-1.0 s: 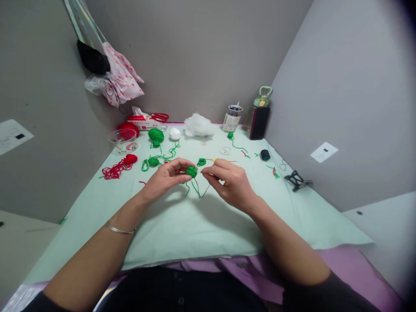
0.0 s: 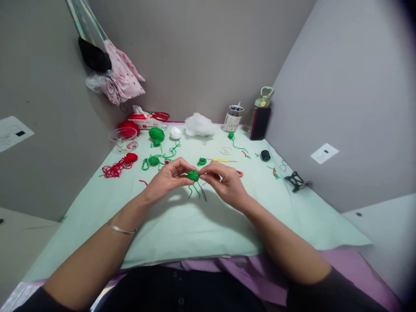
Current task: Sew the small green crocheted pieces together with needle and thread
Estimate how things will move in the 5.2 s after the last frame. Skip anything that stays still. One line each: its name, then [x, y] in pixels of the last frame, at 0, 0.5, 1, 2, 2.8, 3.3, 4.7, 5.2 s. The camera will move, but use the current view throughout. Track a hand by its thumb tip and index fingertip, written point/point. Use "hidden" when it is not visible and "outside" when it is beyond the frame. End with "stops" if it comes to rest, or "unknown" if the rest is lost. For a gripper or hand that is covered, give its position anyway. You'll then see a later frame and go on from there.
green crocheted ball piece: [193, 175] [193, 177] [194, 175] [195, 172] [193, 177] [178, 161] [194, 169] [186, 163]
left hand: [196, 182]/[194, 172] [197, 184]/[192, 174] [198, 182]/[193, 173] [198, 177]/[197, 168] [198, 180]/[199, 176] [181, 166]/[179, 161] [194, 177]/[194, 164] [190, 169]/[185, 159]

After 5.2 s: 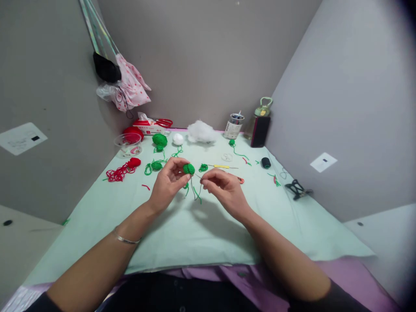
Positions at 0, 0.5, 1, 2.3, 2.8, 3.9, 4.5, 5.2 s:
green crocheted ball piece: [188, 169] [189, 169] [191, 172] [194, 175] [190, 172] [191, 173] [195, 175] [199, 184]
sewing needle with dark thread: [198, 177] [197, 179] [196, 181] [197, 182] [196, 182] [196, 179] [199, 181] [210, 176]
left hand: [192, 175]/[188, 165] [193, 175]/[187, 167] [194, 176]/[188, 170] [196, 179]/[192, 174] [196, 178]/[191, 168] [194, 177]/[190, 169] [199, 180]/[196, 173] [201, 188]/[204, 181]
right hand: [203, 180]/[203, 184] [201, 183]/[200, 188] [197, 183]/[197, 186] [198, 184]/[199, 188] [196, 185]/[196, 185] [201, 184]/[193, 180] [199, 182]/[205, 181] [211, 177]/[212, 181]

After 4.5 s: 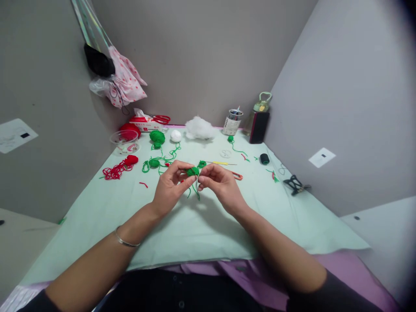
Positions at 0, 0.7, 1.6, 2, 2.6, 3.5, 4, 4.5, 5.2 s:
green crocheted ball piece: [193, 172] [197, 180] [199, 187] [200, 195] [198, 178] [191, 169] [192, 168] [192, 169] [194, 171]
sewing needle with dark thread: [197, 178] [208, 172] [249, 143] [282, 136] [247, 146] [220, 162] [200, 176] stops
left hand: [197, 177]/[194, 170] [199, 185]/[202, 178] [198, 193]/[204, 187] [199, 200]/[205, 199] [200, 181]/[204, 174] [190, 168]/[195, 163] [192, 169]/[193, 166] [193, 170]/[193, 166] [195, 172]/[193, 169]
right hand: [197, 179]/[203, 178] [209, 173]/[210, 177] [253, 140]/[253, 146] [278, 134]/[281, 139] [253, 140]/[248, 143] [223, 160]/[223, 163] [203, 179]/[203, 184] [203, 181]/[203, 186] [199, 178]/[199, 181]

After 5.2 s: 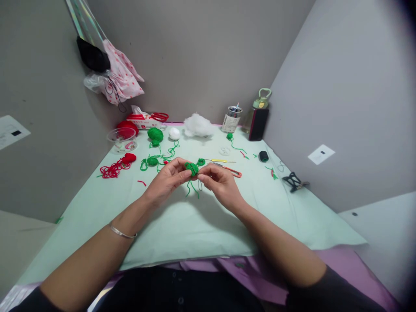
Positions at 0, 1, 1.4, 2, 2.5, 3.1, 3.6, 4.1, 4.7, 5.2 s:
green crocheted ball piece: [192, 169] [199, 184] [195, 182] [193, 171] [192, 172] [198, 181] [197, 172] [195, 173] [193, 177] [192, 175]
sewing needle with dark thread: [198, 175] [228, 153] [276, 131] [200, 172] [200, 172] [204, 178] [203, 172] [202, 171] [237, 158] [291, 137]
left hand: [193, 170]/[191, 167] [202, 187]/[201, 184] [197, 183]/[198, 180] [194, 176]/[197, 167] [195, 178]/[197, 169] [197, 184]/[204, 176] [198, 177]/[199, 167] [199, 177]/[198, 171] [197, 180]/[200, 176] [195, 180]/[196, 174]
right hand: [197, 176]/[198, 179] [227, 153]/[228, 156] [277, 131]/[277, 136] [205, 171]/[201, 174] [205, 172]/[202, 177] [203, 179]/[204, 182] [204, 172]/[204, 174] [205, 173]/[203, 176] [203, 175]/[199, 179] [277, 139]/[274, 149]

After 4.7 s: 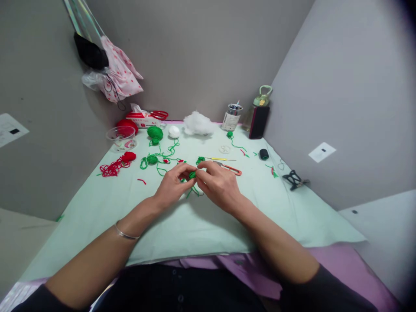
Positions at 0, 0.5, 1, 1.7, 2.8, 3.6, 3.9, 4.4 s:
sewing needle with dark thread: [237, 156] [291, 134] [203, 168] [204, 169] [205, 174] [249, 153] [274, 141] [202, 170]
left hand: [196, 179]/[199, 174] [194, 178]/[195, 172] [195, 172]/[198, 164] [194, 171]/[197, 163] [198, 181]/[205, 170] [198, 180]/[201, 172] [194, 175]/[195, 168] [196, 173]/[197, 163]
right hand: [202, 173]/[198, 177] [277, 136]/[274, 146] [210, 167]/[205, 172] [210, 169]/[205, 174] [204, 176]/[208, 177] [202, 178]/[198, 182] [264, 146]/[260, 152] [207, 171]/[203, 175]

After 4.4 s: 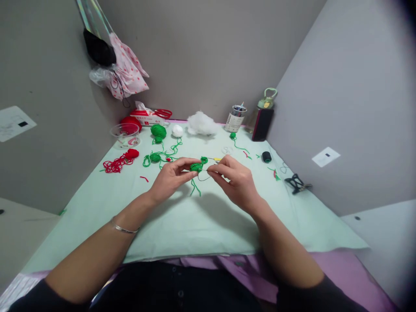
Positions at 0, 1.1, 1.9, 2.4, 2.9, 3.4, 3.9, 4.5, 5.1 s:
green crocheted ball piece: [196, 167] [198, 172] [198, 177] [200, 185] [194, 178] [192, 171] [194, 173] [198, 177] [194, 174]
sewing needle with dark thread: [207, 170] [204, 173] [202, 174] [239, 149] [239, 150] hidden hidden hidden hidden
orange thread snips: [236, 170] [236, 170] [236, 170] [236, 170] [236, 170] [228, 167] [217, 167] [205, 174] [222, 160]
left hand: [200, 173]/[201, 163] [202, 177]/[204, 169] [203, 183]/[205, 178] [204, 180]/[203, 182] [196, 170]/[201, 170] [195, 167]/[200, 164] [199, 175]/[202, 158] [202, 180]/[205, 161] [195, 167]/[203, 161]
right hand: [212, 171]/[207, 175] [204, 172]/[206, 177] [205, 174]/[204, 178] [240, 145]/[245, 148] [237, 149]/[243, 152] [230, 169]/[228, 171] [215, 167]/[209, 171] [205, 175]/[203, 180] [222, 162]/[222, 162]

